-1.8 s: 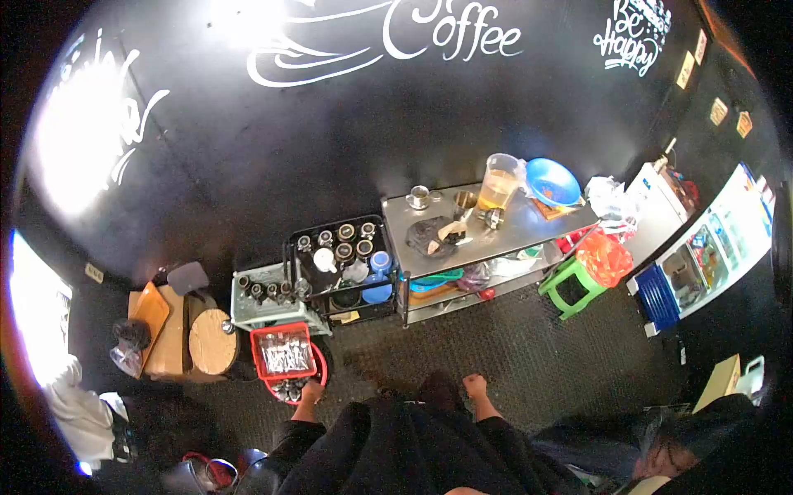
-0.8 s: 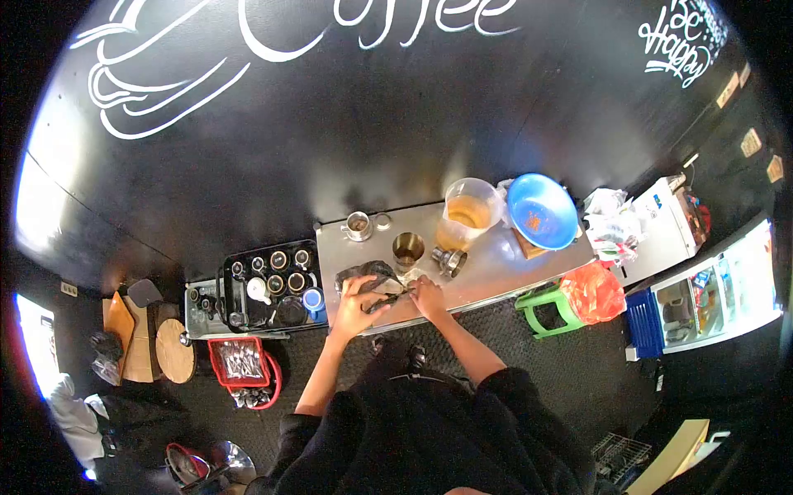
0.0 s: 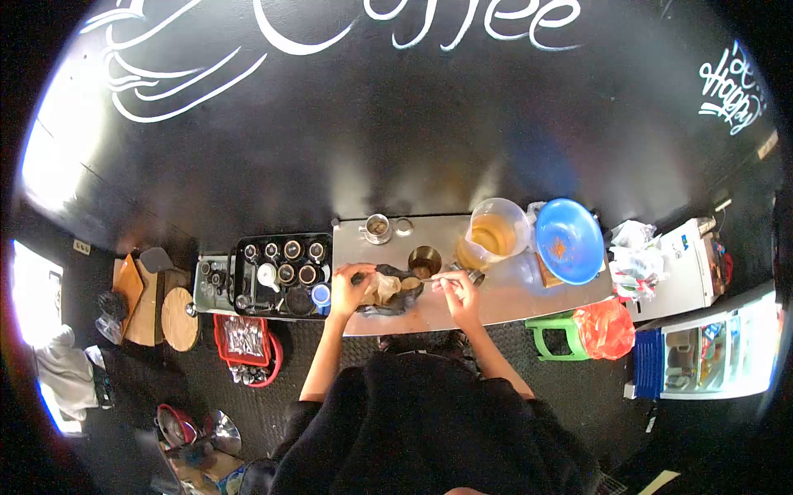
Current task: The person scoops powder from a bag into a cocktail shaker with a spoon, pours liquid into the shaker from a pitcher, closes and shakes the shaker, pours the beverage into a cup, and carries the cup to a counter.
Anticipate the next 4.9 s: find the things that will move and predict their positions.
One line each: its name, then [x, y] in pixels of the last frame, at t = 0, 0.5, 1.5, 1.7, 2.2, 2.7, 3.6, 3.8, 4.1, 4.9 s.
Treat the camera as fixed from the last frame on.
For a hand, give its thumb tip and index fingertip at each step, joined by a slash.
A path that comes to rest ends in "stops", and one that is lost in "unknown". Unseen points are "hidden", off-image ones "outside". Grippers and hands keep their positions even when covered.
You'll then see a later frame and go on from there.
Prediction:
white spoon: [424, 282] [410, 283] [405, 284] [404, 281] [402, 286] [397, 286] [402, 286] [407, 281] [418, 278] [416, 279]
left hand: [368, 276]/[371, 268] [362, 278]/[362, 272] [379, 282]/[379, 277] [373, 280]/[376, 275] [380, 278]/[380, 273] [379, 283]/[379, 277] [374, 293]/[375, 291] [372, 291]/[374, 290] [370, 287]/[376, 284] [369, 285]/[378, 276]
right hand: [443, 283]/[441, 278] [423, 282]/[420, 277] [415, 294]/[412, 289] [416, 288]/[414, 287] [412, 292]/[407, 287] [406, 288]/[400, 282] [403, 283]/[404, 284] [419, 277]/[418, 281] [439, 272]/[435, 280] [438, 278]/[432, 283]

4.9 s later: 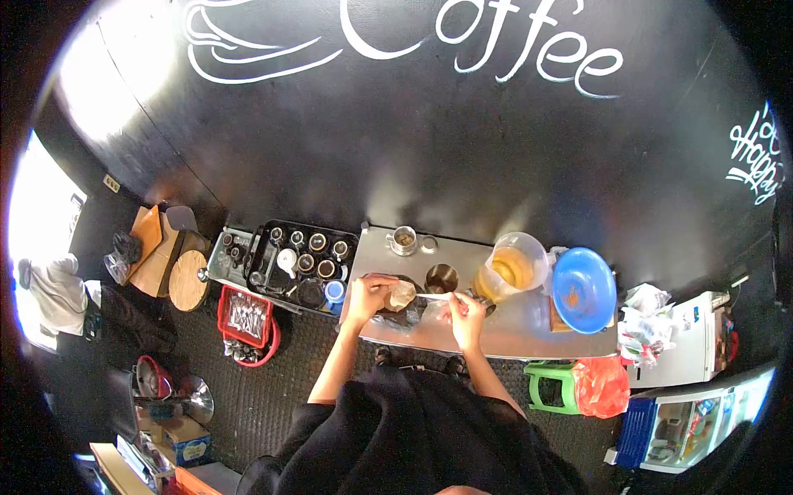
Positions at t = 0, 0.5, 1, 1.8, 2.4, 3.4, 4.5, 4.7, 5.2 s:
white spoon: [430, 296] [431, 297] [431, 298] [420, 299] [425, 300] [426, 299] [461, 282] stops
left hand: [385, 288]/[395, 281] [386, 291]/[394, 287] [376, 293]/[386, 288] [376, 296]/[386, 292] [375, 298]/[386, 295] [389, 296]/[389, 290] stops
right hand: [451, 295]/[444, 299] [460, 294]/[453, 299] [461, 295]/[455, 299] [443, 299]/[436, 300] [451, 298]/[443, 301] [448, 298]/[441, 300] [493, 289]/[484, 293] [480, 300]/[477, 293] [474, 299]/[472, 291]

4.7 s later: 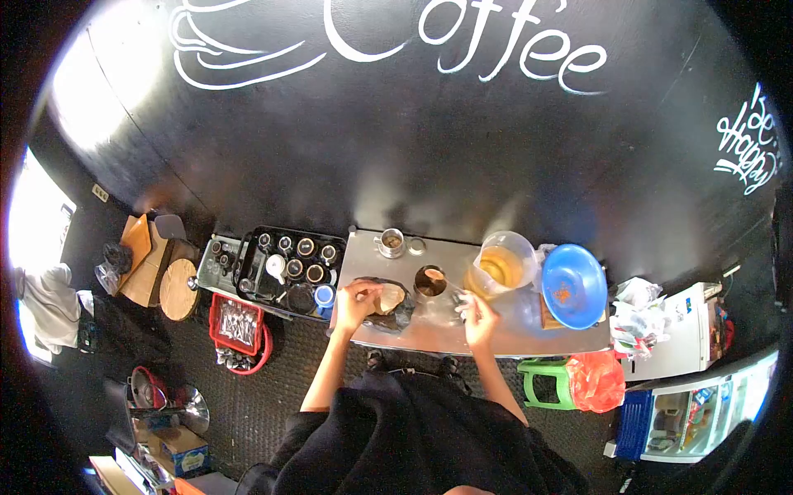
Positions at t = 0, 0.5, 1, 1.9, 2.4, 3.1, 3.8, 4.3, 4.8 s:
black plastic bag of powder: [389, 303] [388, 303] [386, 305] [387, 300] [387, 302] [374, 308] stops
white spoon: [449, 285] [445, 286] [432, 297] [406, 323] hidden hidden hidden hidden hidden
clear plastic pitcher: [503, 264] [503, 264] [503, 264] [503, 264] [503, 264] [501, 263] [489, 259] [481, 257] [480, 254]
left hand: [378, 293]/[380, 285] [377, 296]/[377, 289] [372, 294]/[374, 286] [394, 315]/[394, 307] [400, 321]/[399, 305] [446, 294]/[422, 266] [449, 294]/[432, 265] [446, 285]/[428, 256] [443, 282]/[427, 253]
right hand: [470, 300]/[466, 292] [463, 298]/[461, 291] [466, 309]/[460, 308] [417, 320]/[412, 320] [484, 310]/[476, 304] [539, 249]/[522, 244] [518, 241]/[509, 235] [507, 243]/[504, 237] [505, 239]/[504, 236]

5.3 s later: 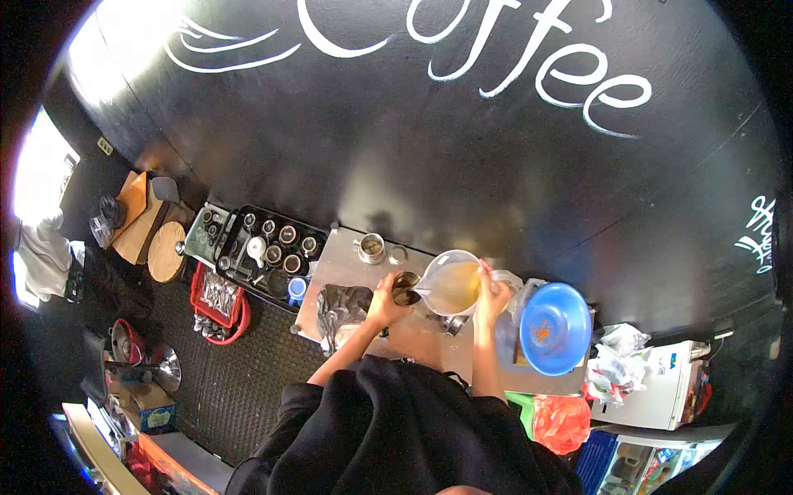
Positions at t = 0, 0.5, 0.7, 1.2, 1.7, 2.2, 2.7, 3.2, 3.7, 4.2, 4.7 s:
clear plastic pitcher: [454, 283] [456, 284] [456, 285] [453, 287] [450, 286] [450, 291] [453, 287] [451, 285] [452, 283] [450, 279] [470, 278]
right hand: [482, 269]/[482, 265] [481, 270]/[480, 265] [480, 270]/[479, 265] [479, 269]/[477, 267] [483, 271]/[481, 267] [483, 277]/[482, 273] [474, 273]/[475, 268] [472, 268]/[471, 266] [472, 263]/[470, 265] [478, 258]/[475, 258] [509, 271]/[501, 261]

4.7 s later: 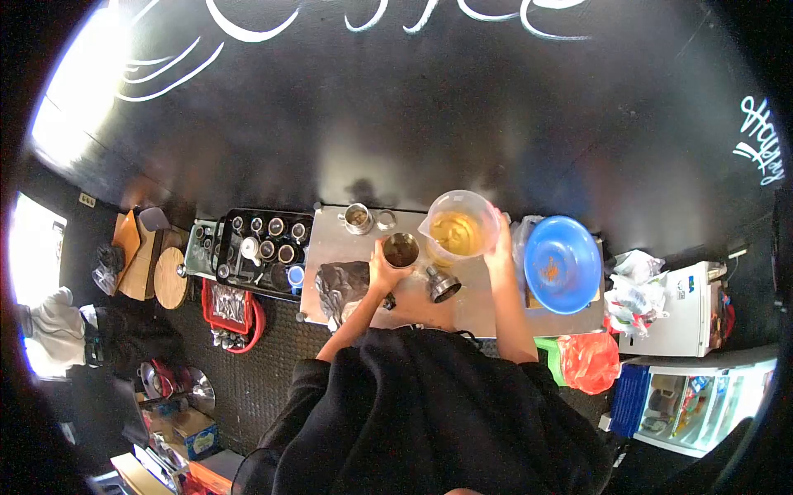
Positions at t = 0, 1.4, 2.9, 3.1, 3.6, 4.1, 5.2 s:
steel cocktail shaker body: [400, 251] [434, 250] [427, 230] [537, 174] [380, 200] [383, 199] [378, 321]
steel cocktail shaker lid: [441, 286] [466, 239] [466, 230] [688, 286] [439, 178] [429, 162] [364, 400]
left hand: [413, 266]/[388, 238] [458, 278]/[438, 220] [443, 260]/[398, 188] [364, 233]/[305, 174] [330, 210]/[360, 205] [357, 215]/[393, 215] [361, 263]/[396, 266]
right hand: [499, 212]/[488, 203] [442, 247]/[473, 189] [416, 261]/[527, 170] [561, 199]/[672, 210] [414, 208]/[545, 143] [369, 225]/[492, 127] [344, 363]/[406, 390]

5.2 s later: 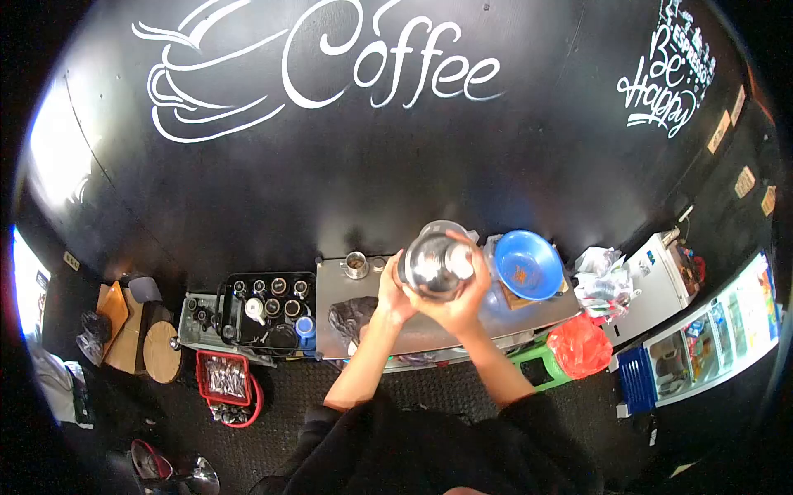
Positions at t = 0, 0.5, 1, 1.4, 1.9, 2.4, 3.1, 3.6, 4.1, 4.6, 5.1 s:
steel cocktail shaker body: [421, 269] [440, 300] [397, 254] [386, 210] [385, 213] [401, 230] [415, 250] [423, 244] [491, 199] [490, 214] [508, 218]
steel cocktail shaker lid: [444, 265] [463, 331] [415, 265] [416, 223] [417, 248] [422, 256] [441, 258] [455, 241] [540, 187] [525, 179] [549, 189]
left hand: [393, 253]/[417, 249] [424, 268]/[441, 275] [383, 238]/[394, 243] [369, 194]/[382, 198] [373, 187]/[387, 194] [381, 207]/[390, 211] [392, 237]/[400, 239] [400, 238]/[414, 237] [402, 224]/[417, 216] [398, 231]/[414, 226] [430, 234]/[448, 236]
right hand: [411, 287]/[464, 248] [425, 330]/[480, 303] [388, 269]/[425, 242] [378, 229]/[425, 200] [377, 241]/[423, 205] [397, 252]/[423, 220] [417, 265]/[441, 238] [426, 256]/[467, 224] [501, 197]/[523, 192] [504, 203]/[535, 180] [525, 205]/[551, 196]

